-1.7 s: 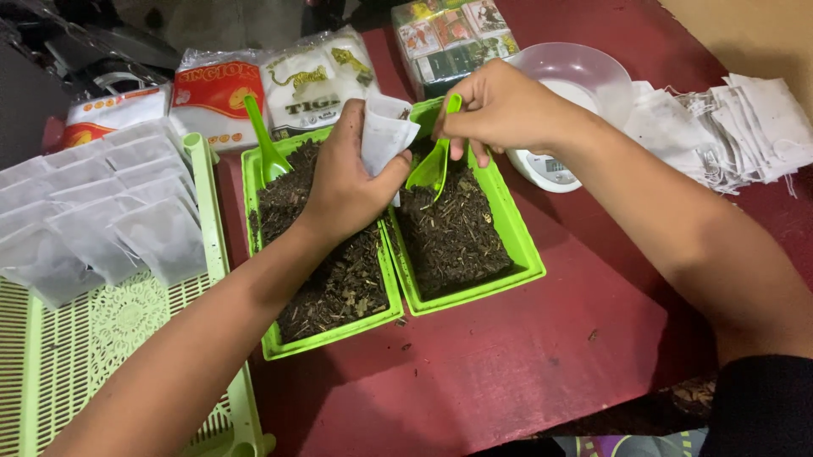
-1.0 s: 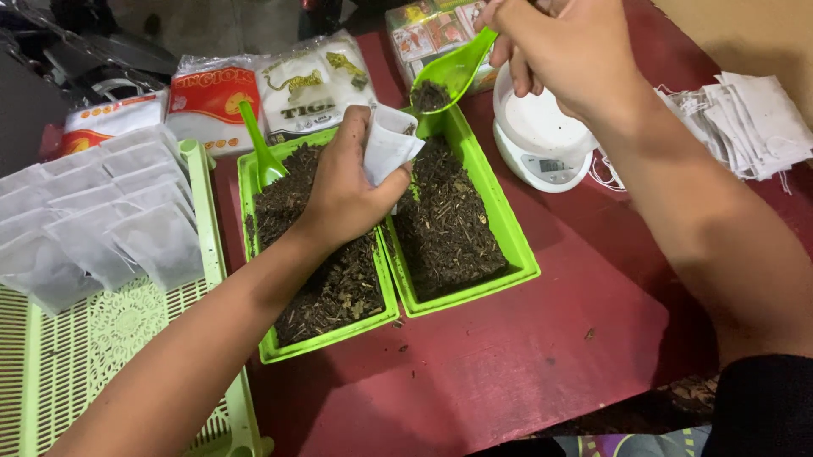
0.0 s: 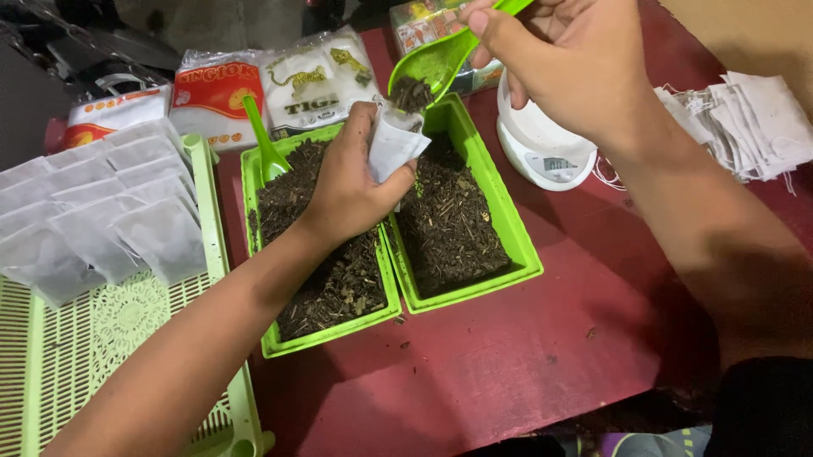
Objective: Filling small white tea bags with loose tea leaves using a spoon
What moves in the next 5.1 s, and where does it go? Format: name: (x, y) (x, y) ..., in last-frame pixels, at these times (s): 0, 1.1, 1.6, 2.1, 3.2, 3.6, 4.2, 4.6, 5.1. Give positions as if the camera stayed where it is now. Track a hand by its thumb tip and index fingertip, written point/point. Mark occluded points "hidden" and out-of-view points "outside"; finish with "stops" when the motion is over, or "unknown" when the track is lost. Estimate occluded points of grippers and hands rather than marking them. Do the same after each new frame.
small white tea bag: (395, 145) (395, 142) (393, 137) (387, 130) (413, 122) (411, 106) (383, 78) (380, 103) (359, 146)
green plastic spoon: (450, 53) (439, 53) (459, 25) (449, 146) (440, 170) stops
left hand: (411, 163)/(394, 128) (411, 162)/(392, 125) (411, 158)/(391, 122) (411, 162)/(390, 124) (409, 141)/(404, 114) (385, 102)/(369, 118) (359, 72)/(355, 76) (352, 76)/(342, 66) (360, 187)/(359, 160)
right hand: (475, 9)/(473, 24) (458, 38)/(448, 22) (476, 2)/(473, 6) (472, 122)/(468, 113) (435, 86)/(439, 95) (453, 52)/(458, 60) (402, 108)/(391, 98) (391, 136)/(381, 113) (380, 173)/(366, 147)

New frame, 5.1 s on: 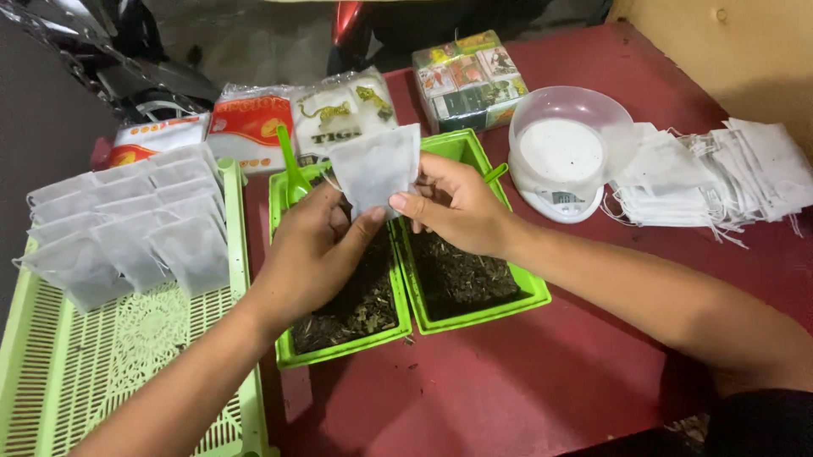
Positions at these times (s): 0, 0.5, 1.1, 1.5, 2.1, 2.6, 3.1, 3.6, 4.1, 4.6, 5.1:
small white tea bag: (377, 173) (383, 188) (373, 204) (368, 199) (366, 194) (361, 196) (357, 192) (356, 185) (360, 174) (356, 172) (366, 166)
left hand: (377, 209)/(377, 185) (392, 217)/(366, 225) (366, 206)/(350, 225) (359, 203)/(349, 217) (388, 221)/(357, 233) (376, 218)/(338, 248) (368, 221)/(348, 215) (364, 206)/(356, 195) (376, 212)/(367, 211) (376, 208)/(367, 206) (361, 207)/(348, 208)
right hand: (395, 197)/(384, 174) (384, 195)/(378, 191) (381, 204)/(374, 204) (381, 210)/(374, 197) (387, 214)/(391, 202) (409, 177)/(432, 174) (408, 168)/(419, 167) (379, 219)/(368, 207) (384, 207)/(372, 205) (389, 207)/(382, 203) (393, 202)/(379, 188)

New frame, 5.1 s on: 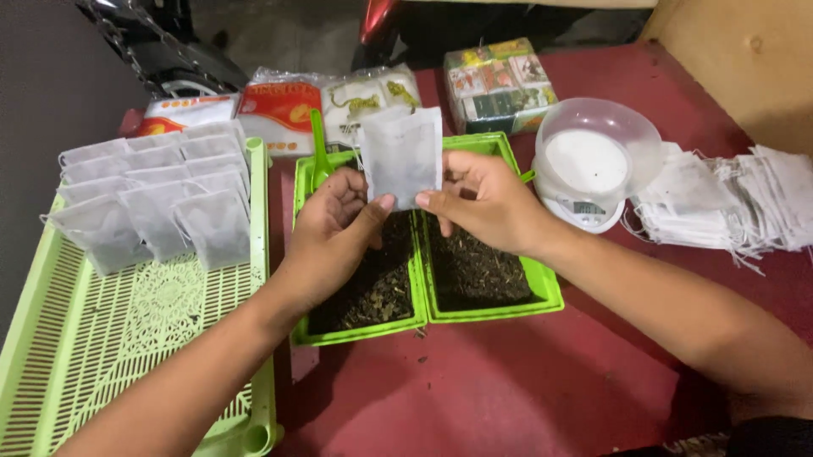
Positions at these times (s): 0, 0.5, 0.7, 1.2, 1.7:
left hand: (393, 199)/(379, 198) (390, 199)/(382, 200) (391, 200)/(384, 201) (409, 207)/(395, 207) (406, 211)/(400, 210)

